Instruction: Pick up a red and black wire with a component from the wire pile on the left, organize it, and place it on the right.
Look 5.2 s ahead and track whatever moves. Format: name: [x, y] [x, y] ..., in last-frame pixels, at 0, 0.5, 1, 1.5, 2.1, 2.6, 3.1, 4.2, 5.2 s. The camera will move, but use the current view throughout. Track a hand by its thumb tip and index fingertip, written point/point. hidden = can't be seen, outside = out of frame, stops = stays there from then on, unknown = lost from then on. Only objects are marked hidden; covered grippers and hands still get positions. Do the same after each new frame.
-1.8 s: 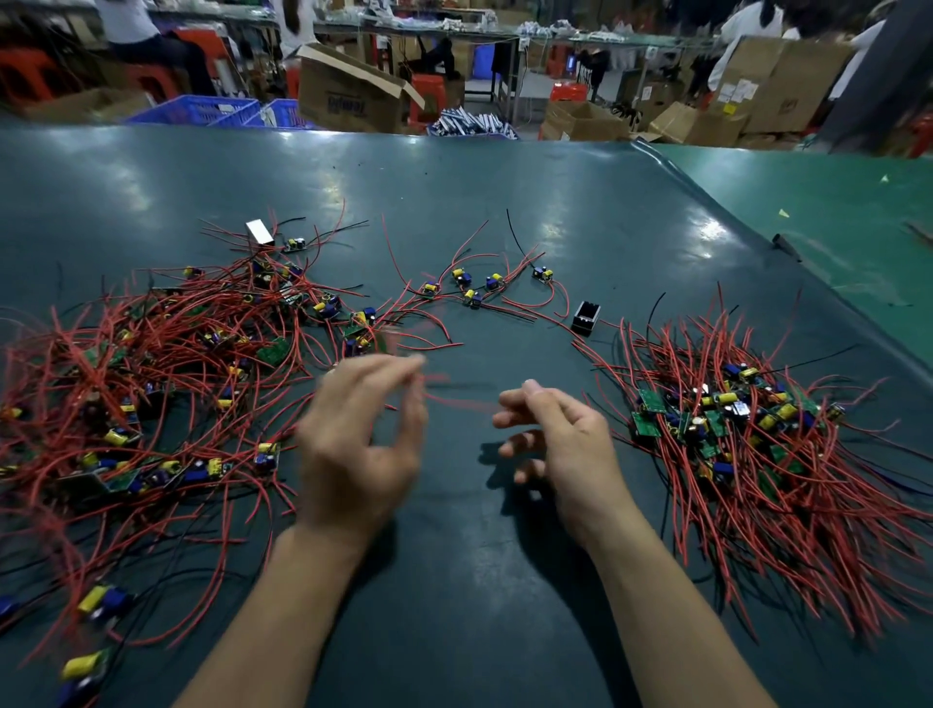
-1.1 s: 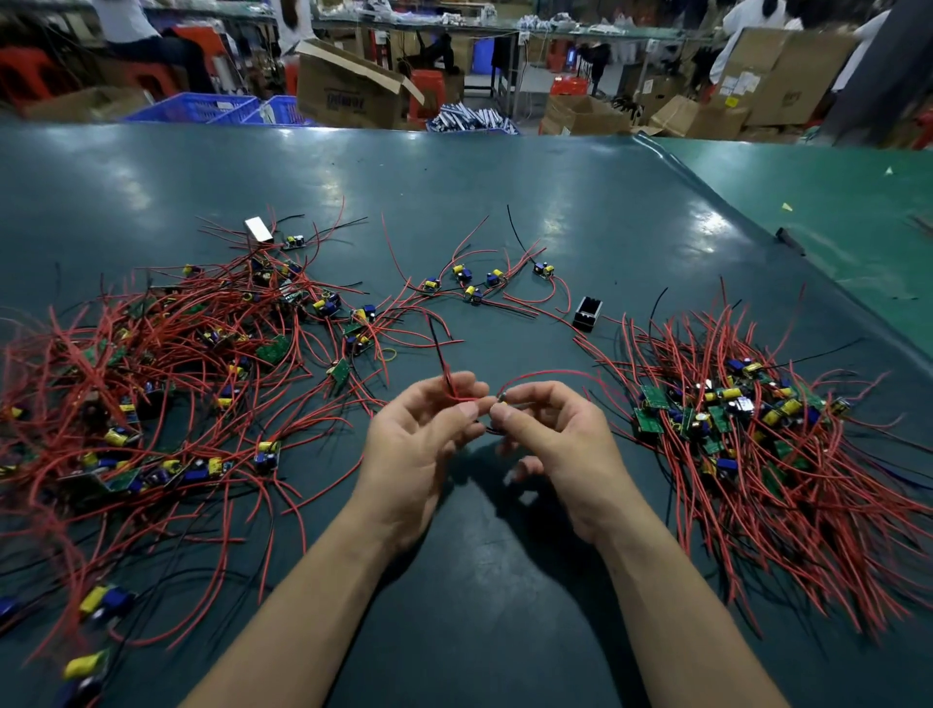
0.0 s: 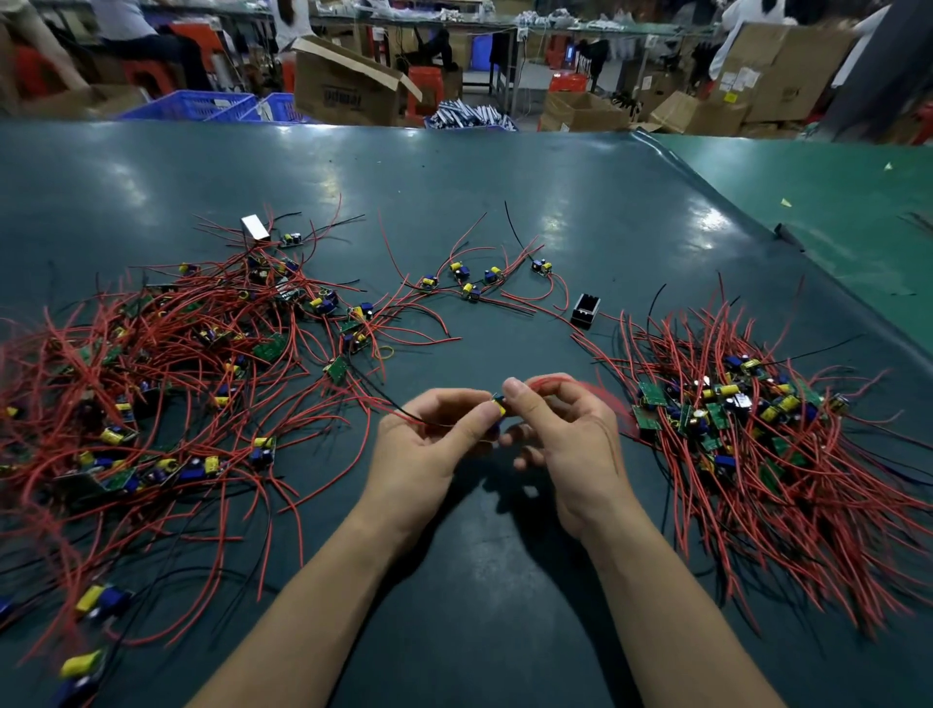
small circuit board with red and black wires: [499, 407] [494, 406] [486, 407] [470, 394] [462, 478] [473, 484] [477, 509] [655, 391] hidden
left hand: [496, 413]/[494, 397] [487, 402]/[492, 399] [486, 401]/[486, 396] [453, 386]/[448, 378] [502, 421]/[523, 458] [502, 428]/[514, 452] [516, 455]/[526, 477] [381, 359]/[409, 366] [328, 382]/[322, 367]
right hand: [504, 384]/[520, 397] [580, 359]/[572, 376] [603, 361]/[596, 366] [593, 358]/[581, 368] [507, 403]/[479, 406] [517, 378]/[521, 408] [628, 354]/[616, 380] [649, 361]/[651, 356] [514, 388]/[513, 383]

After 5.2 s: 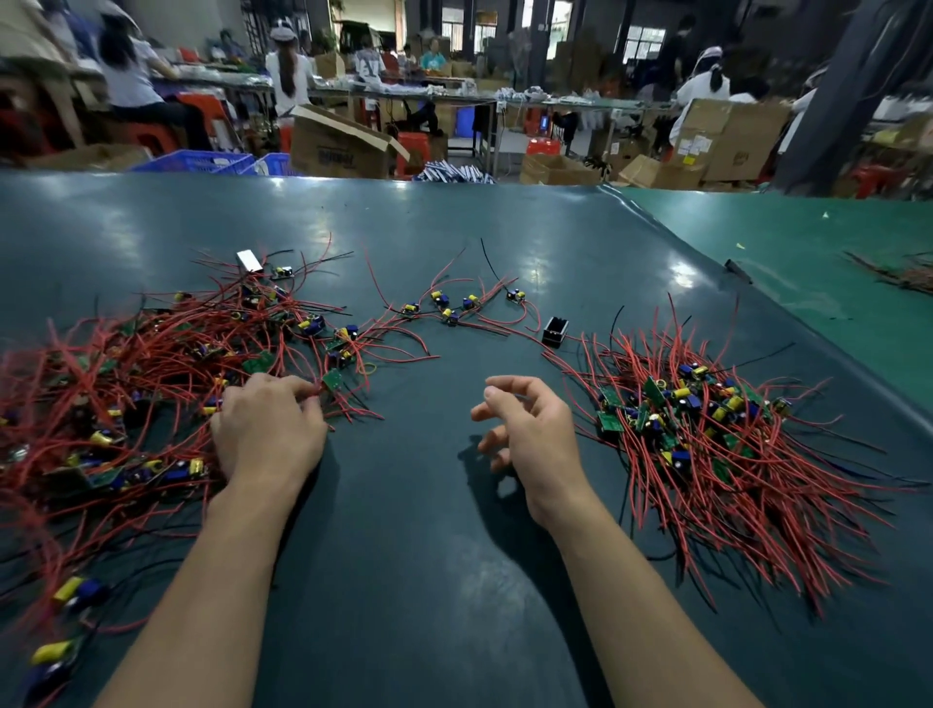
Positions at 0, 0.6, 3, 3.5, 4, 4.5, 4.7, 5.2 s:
small green circuit board with red and black wires: [259, 363] [259, 363] hidden hidden [295, 322] [420, 391] [437, 379] [426, 394]
small green circuit board with red wires: [331, 381] [462, 399] [385, 354] stops
left hand: [313, 393]/[307, 380] [449, 411]/[454, 382] unknown
right hand: [486, 392]/[486, 387] [461, 381]/[446, 390] [258, 380]/[251, 352] [237, 380]/[245, 362] [301, 320]/[292, 336] [429, 394]/[459, 354] [445, 387]/[446, 374] [462, 384]/[459, 382]

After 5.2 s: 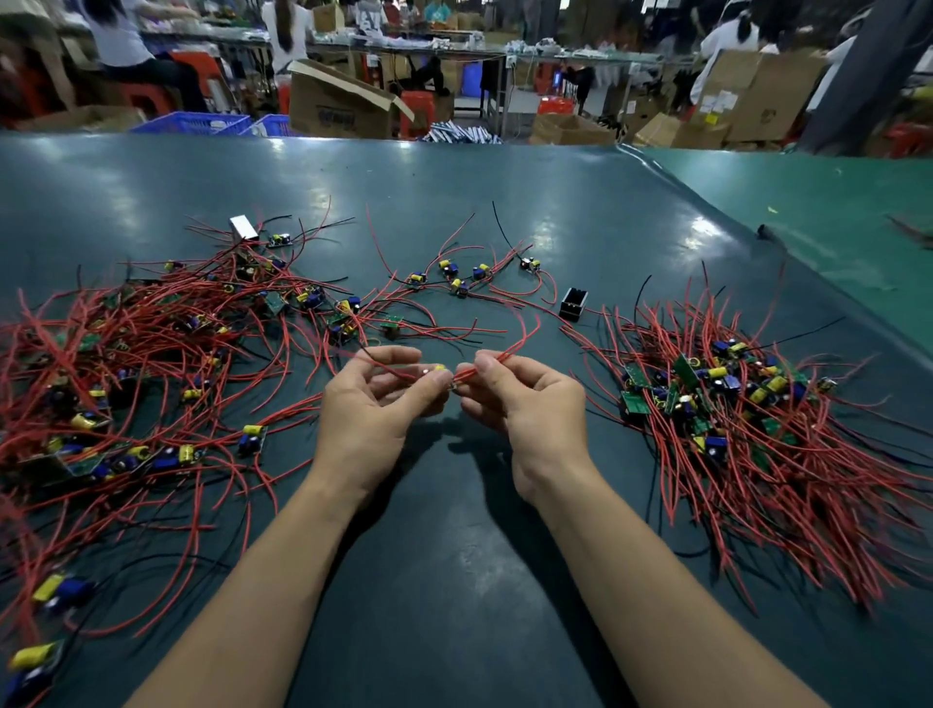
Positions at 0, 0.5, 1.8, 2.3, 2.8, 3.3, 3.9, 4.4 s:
small green circuit board with red and black wires: [436, 374] [442, 367] [447, 370] [434, 366] [423, 365] [449, 439] [450, 423] [450, 420]
left hand: [440, 376]/[419, 362] [444, 372]/[421, 369] [450, 375]/[430, 370] [438, 365]/[418, 361] [408, 345]/[429, 337] [473, 388]/[490, 413] [464, 389]/[473, 392] [473, 385]/[480, 386]
right hand: [475, 362]/[471, 360] [540, 338]/[546, 340] [562, 342]/[568, 341] [569, 336]/[570, 337] [600, 310]/[552, 329] [463, 365]/[457, 380] [459, 367]/[458, 373] [466, 354]/[459, 370]

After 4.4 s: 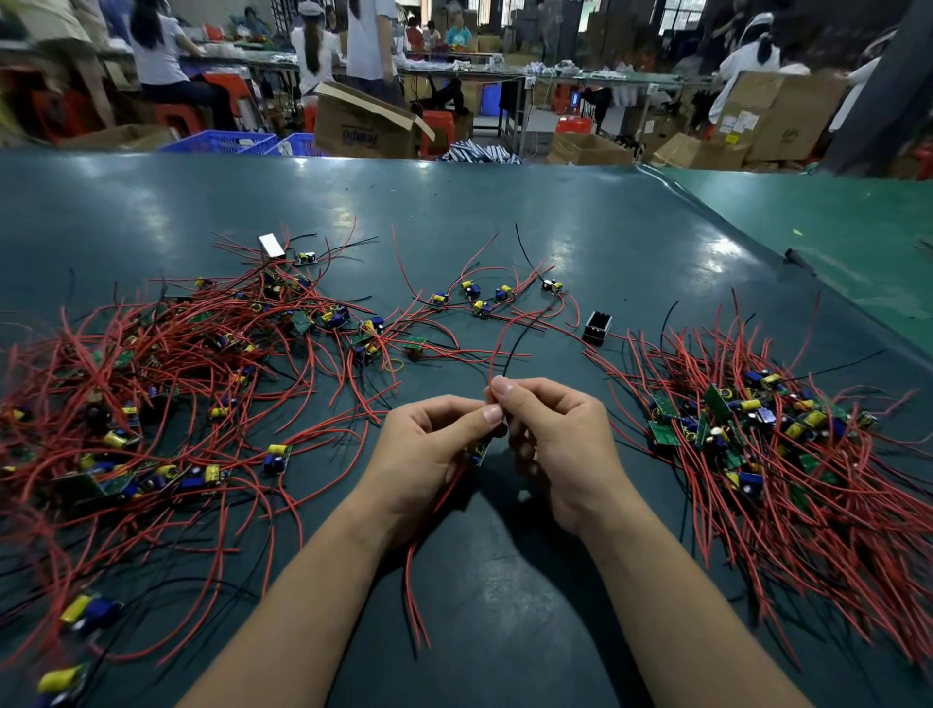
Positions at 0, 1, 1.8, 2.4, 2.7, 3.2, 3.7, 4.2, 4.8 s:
small green circuit board with red and black wires: [475, 450] [474, 459] [469, 453] [478, 466] [481, 476] [472, 460] [458, 420] [449, 458] [546, 356]
left hand: [500, 415]/[506, 415] [509, 426]/[506, 434] [502, 421]/[496, 434] [524, 435]/[516, 442] [526, 448]/[516, 454] [505, 429]/[508, 435] [467, 381]/[477, 391] [420, 362]/[435, 373] [495, 404]/[504, 419]
right hand: [493, 383]/[485, 398] [543, 360]/[522, 374] [526, 371]/[510, 370] [564, 359]/[564, 364] [580, 355]/[574, 362] [600, 344]/[590, 349] [452, 417]/[459, 455] [452, 450]/[450, 506] [525, 362]/[509, 373]

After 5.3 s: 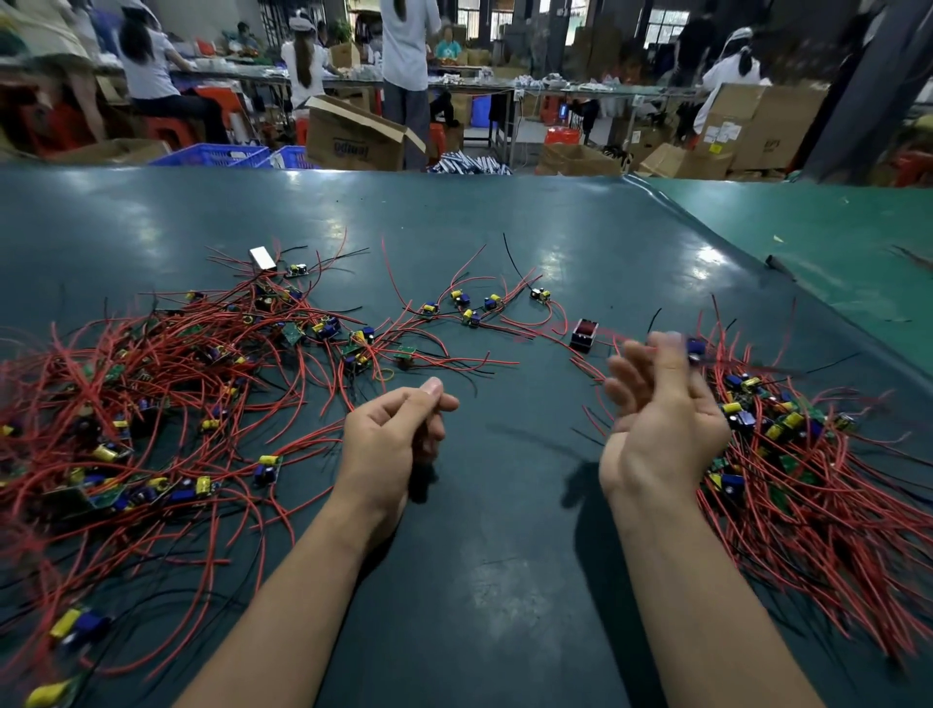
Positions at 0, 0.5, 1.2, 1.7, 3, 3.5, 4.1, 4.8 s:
small circuit board with red and black wires: hidden hidden hidden hidden [371, 377] [481, 429] [393, 369] [469, 403]
left hand: [437, 381]/[456, 409] [413, 379]/[418, 391] [271, 401]/[258, 406] [244, 379]/[228, 360] [378, 363]/[385, 369] [493, 425]/[493, 411] [369, 392]/[367, 367] [478, 399]/[482, 387]
right hand: [663, 336]/[644, 344] [622, 372]/[605, 368] [544, 377]/[529, 385] [536, 381]/[525, 391] [473, 409]/[470, 394] [471, 425]/[461, 384] [496, 400]/[502, 385] [480, 395]/[484, 388]

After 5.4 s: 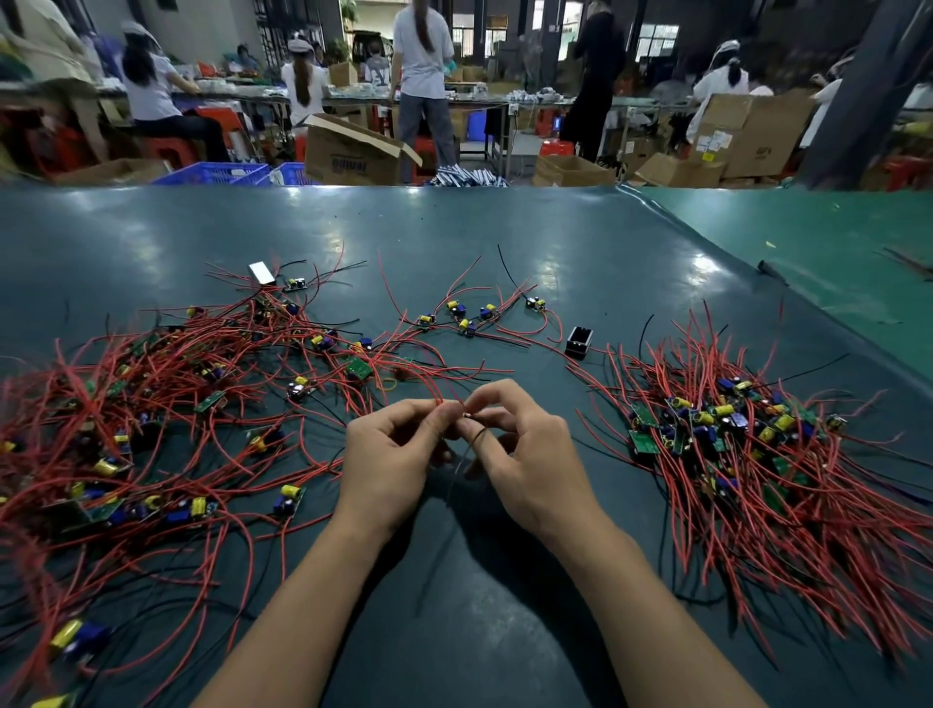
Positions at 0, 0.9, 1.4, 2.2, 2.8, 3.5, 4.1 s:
small circuit board with red and black wires: [453, 420] [469, 418] [466, 414] [456, 407] [444, 403] [417, 426] [478, 470]
left hand: [457, 408]/[461, 408] [477, 421]/[467, 408] [473, 415]/[465, 406] [455, 408]/[449, 395] [452, 402]/[444, 390] [427, 380]/[473, 391] [484, 430]/[490, 450]
right hand: [456, 422]/[464, 416] [497, 385]/[484, 418] [518, 376]/[513, 390] [598, 362]/[581, 384] [527, 370]/[525, 384] [574, 345]/[530, 391] [502, 387]/[485, 403]

